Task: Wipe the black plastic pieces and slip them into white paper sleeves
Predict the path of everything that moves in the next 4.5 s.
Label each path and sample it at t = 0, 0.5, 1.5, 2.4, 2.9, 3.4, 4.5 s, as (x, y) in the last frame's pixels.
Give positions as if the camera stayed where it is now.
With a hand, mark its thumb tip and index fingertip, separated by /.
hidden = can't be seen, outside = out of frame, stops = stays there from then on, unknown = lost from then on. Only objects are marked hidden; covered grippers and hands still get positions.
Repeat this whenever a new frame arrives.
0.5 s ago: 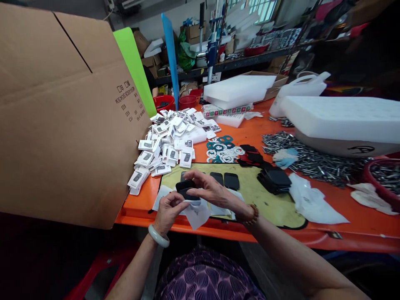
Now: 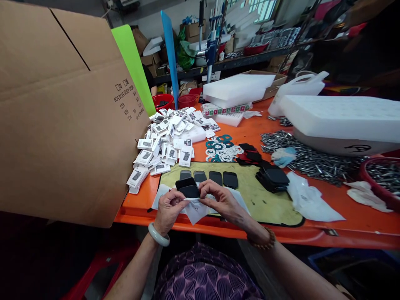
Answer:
white paper sleeve: (195, 211) (194, 213) (173, 177) stops
white paper sleeve: hidden hidden hidden (301, 191) (228, 195) (207, 212) (194, 206)
left hand: (189, 200)/(184, 202) (188, 204)/(184, 206) (171, 177)/(170, 175) (182, 179)/(177, 171) (230, 197)/(226, 193) (206, 198)/(204, 198) (188, 191)/(190, 198)
right hand: (199, 198)/(204, 200) (198, 199)/(204, 202) (178, 175)/(178, 171) (314, 198)/(309, 199) (233, 205)/(231, 207) (202, 189)/(205, 192) (194, 196)/(199, 205)

